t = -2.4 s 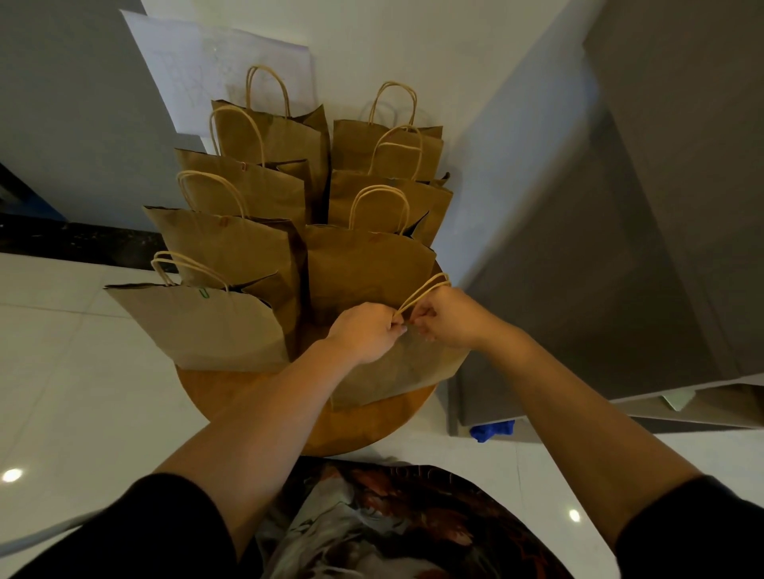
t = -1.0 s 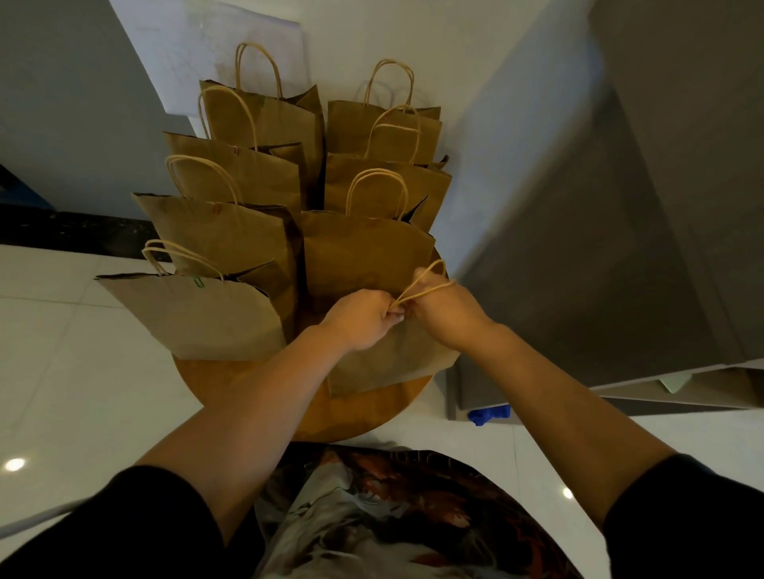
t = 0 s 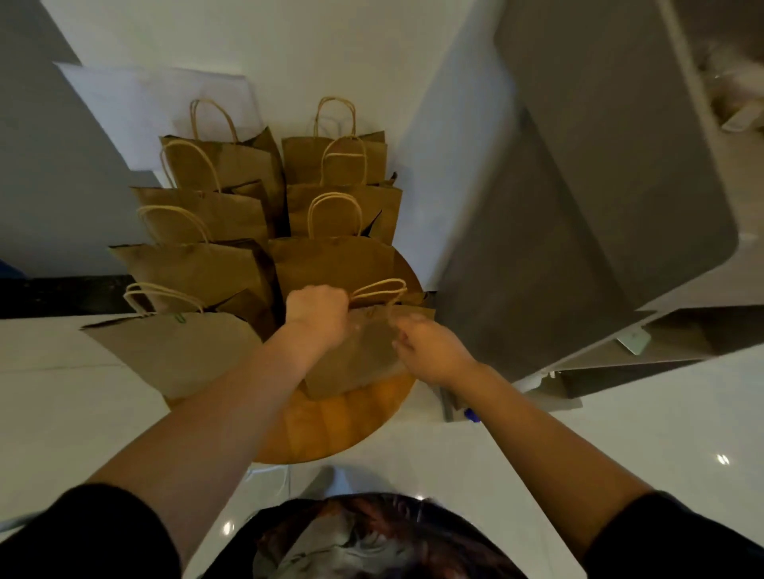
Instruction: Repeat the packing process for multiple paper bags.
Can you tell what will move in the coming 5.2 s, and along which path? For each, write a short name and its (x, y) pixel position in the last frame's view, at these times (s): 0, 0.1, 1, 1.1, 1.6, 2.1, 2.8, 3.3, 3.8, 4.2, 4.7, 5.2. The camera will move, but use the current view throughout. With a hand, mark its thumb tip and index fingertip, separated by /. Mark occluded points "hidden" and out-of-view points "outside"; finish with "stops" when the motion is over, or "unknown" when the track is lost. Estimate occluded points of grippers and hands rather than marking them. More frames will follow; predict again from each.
brown paper bag: hidden hidden outside outside outside outside outside outside outside (737, 572) (743, 550) (607, 541)
left hand: (355, 318)/(336, 314) (342, 338)/(327, 331) outside outside outside outside outside outside outside outside/(655, 578) (686, 573)/(670, 566) (576, 572)/outside
right hand: (391, 338)/(382, 317) (409, 343)/(399, 332) outside outside outside outside outside outside outside outside outside (676, 532)/(672, 528)

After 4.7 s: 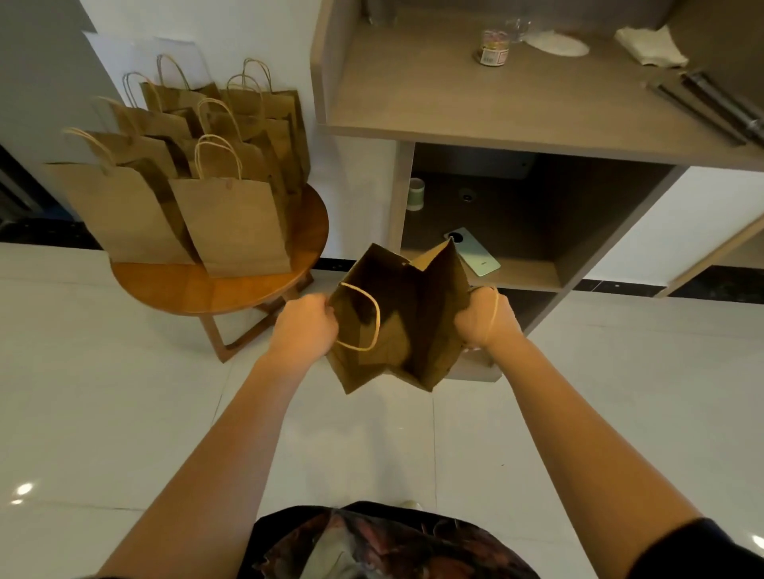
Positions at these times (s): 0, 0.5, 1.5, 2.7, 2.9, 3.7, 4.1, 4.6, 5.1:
brown paper bag: (233, 224) (233, 224) (233, 224) (249, 216) (258, 224) (256, 248) (260, 244) (272, 236) (272, 236)
brown paper bag: (400, 320) (324, 321) (191, 247) (199, 255) (199, 255) (199, 255) (199, 255) (191, 253) (183, 244)
left hand: (327, 302)/(331, 310) (240, 275)/(253, 299) (140, 233)/(135, 215) (181, 172)/(183, 158) (198, 180)/(202, 167) (194, 175)/(193, 183) (182, 167)/(188, 163) (169, 224)/(173, 222) (136, 211)/(151, 203)
right hand: (462, 312)/(456, 315) (361, 308)/(364, 310) (155, 249)/(181, 240) (235, 177)/(236, 171) (242, 179)/(248, 170) (239, 175)/(242, 179) (236, 170)/(245, 159) (190, 218)/(213, 226) (230, 218)/(225, 211)

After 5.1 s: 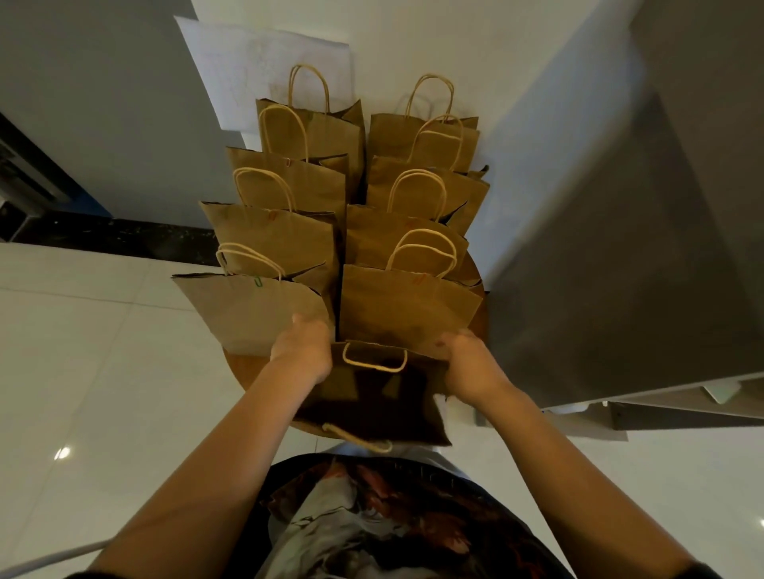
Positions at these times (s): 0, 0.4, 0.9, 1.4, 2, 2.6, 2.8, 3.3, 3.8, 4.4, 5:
clear lidded plastic cup: hidden hidden hidden outside outside outside outside outside outside outside (711, 456)
left hand: (315, 353)/(323, 328) (331, 347)/(344, 291) (519, 326)/(543, 277) outside outside outside outside outside outside outside (715, 504)/(662, 395)
right hand: (451, 365)/(431, 344) (443, 360)/(432, 332) (525, 351)/(520, 338) outside outside outside outside outside outside outside (728, 519)/(697, 326)

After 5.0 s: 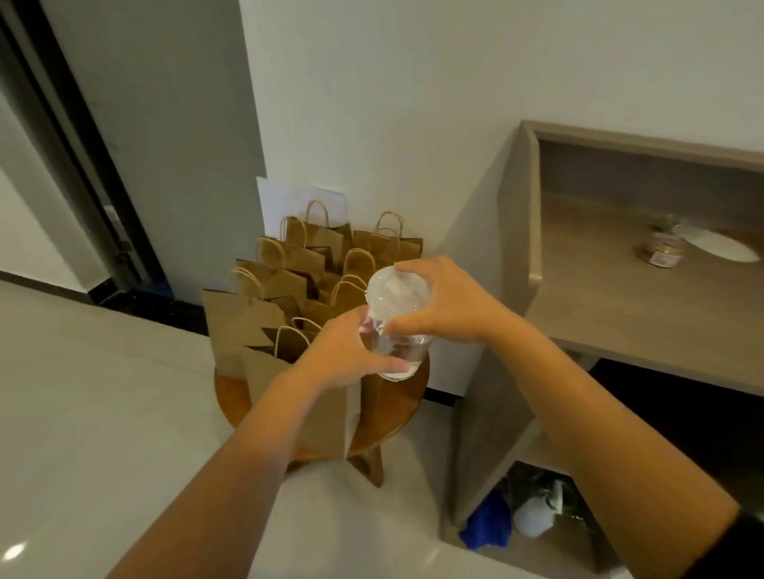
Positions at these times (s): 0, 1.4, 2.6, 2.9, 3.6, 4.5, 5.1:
clear lidded plastic cup: (398, 320) (301, 365) (305, 388) stops
left hand: (412, 358)/(396, 308) (279, 387)/(295, 329) (309, 317)/(321, 323) (429, 317)/(425, 325) outside outside outside
right hand: (380, 325)/(390, 261) (286, 387)/(304, 338) (317, 352)/(321, 356) (442, 362)/(440, 371) outside outside outside

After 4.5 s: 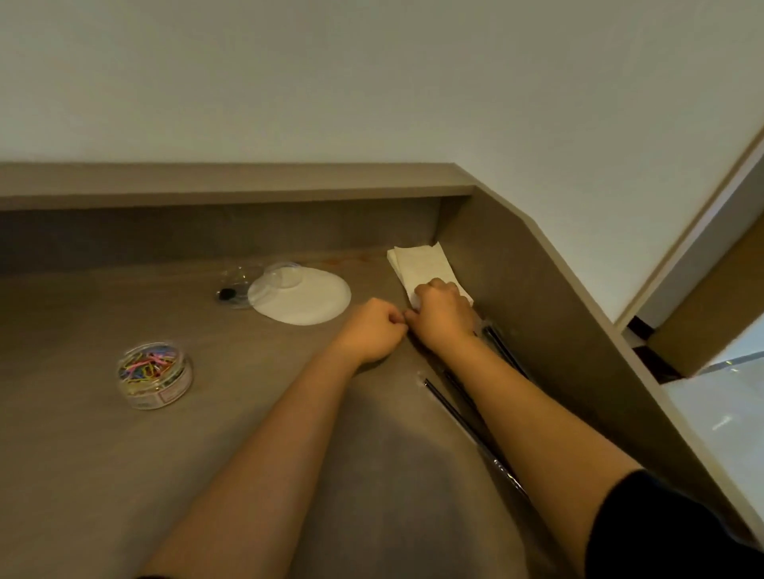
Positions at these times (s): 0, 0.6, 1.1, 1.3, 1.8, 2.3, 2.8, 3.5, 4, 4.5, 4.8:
white paper napkin: (425, 270) (404, 272) (393, 325) (391, 333) (396, 354) (390, 416) outside hidden hidden hidden hidden
wrapped black straw: hidden hidden (493, 442) (499, 455) (465, 384) (388, 436) outside hidden hidden hidden hidden
left hand: (401, 327)/(407, 341) (397, 265)/(421, 301) (382, 324)/(386, 310) (382, 330)/(386, 317) (387, 349)/(393, 337) (400, 398)/(416, 394) outside unknown
right hand: (406, 304)/(418, 294) (412, 281)/(409, 292) (453, 410)/(469, 416) (462, 390)/(470, 397) (460, 361)/(462, 356) (397, 356)/(401, 353) outside unknown

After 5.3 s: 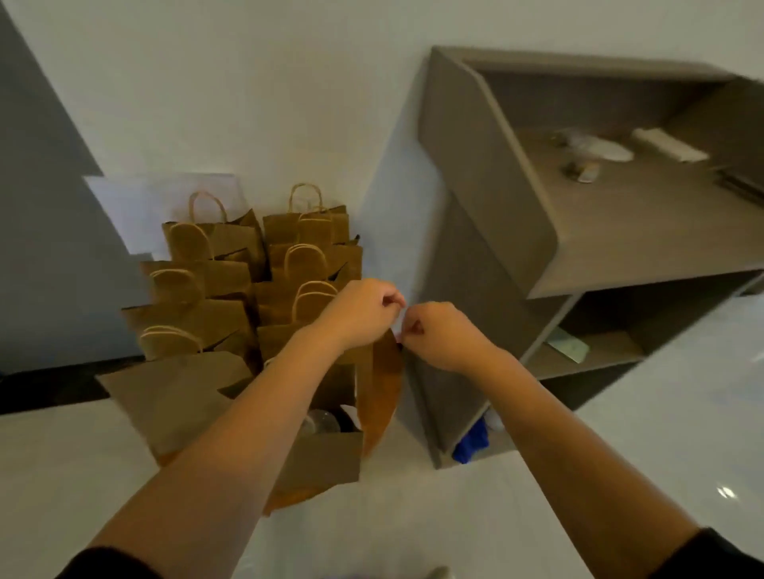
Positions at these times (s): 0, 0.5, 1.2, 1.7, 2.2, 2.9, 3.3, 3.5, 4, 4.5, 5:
pink paper clip: hidden hidden hidden hidden (599, 141) (621, 247) (496, 374) (409, 404) (347, 389) (333, 397) (343, 419)
left hand: (401, 299)/(409, 303) (639, 208)/(637, 223) (613, 174)/(585, 166) (591, 174)/(559, 149) (595, 148)/(605, 146) (619, 255)/(636, 259) (496, 371)/(513, 375) (417, 401)/(432, 408) (260, 410)/(228, 380) (300, 424)/(259, 347) (297, 409)/(288, 385)
right hand: (401, 330)/(402, 336) (624, 238)/(632, 248) (614, 158)/(620, 164) (580, 155)/(575, 160) (599, 137)/(597, 139) (624, 253)/(632, 248) (497, 374)/(509, 388) (409, 402)/(410, 413) (352, 389)/(349, 395) (337, 397)/(330, 402) (343, 417)/(340, 413)

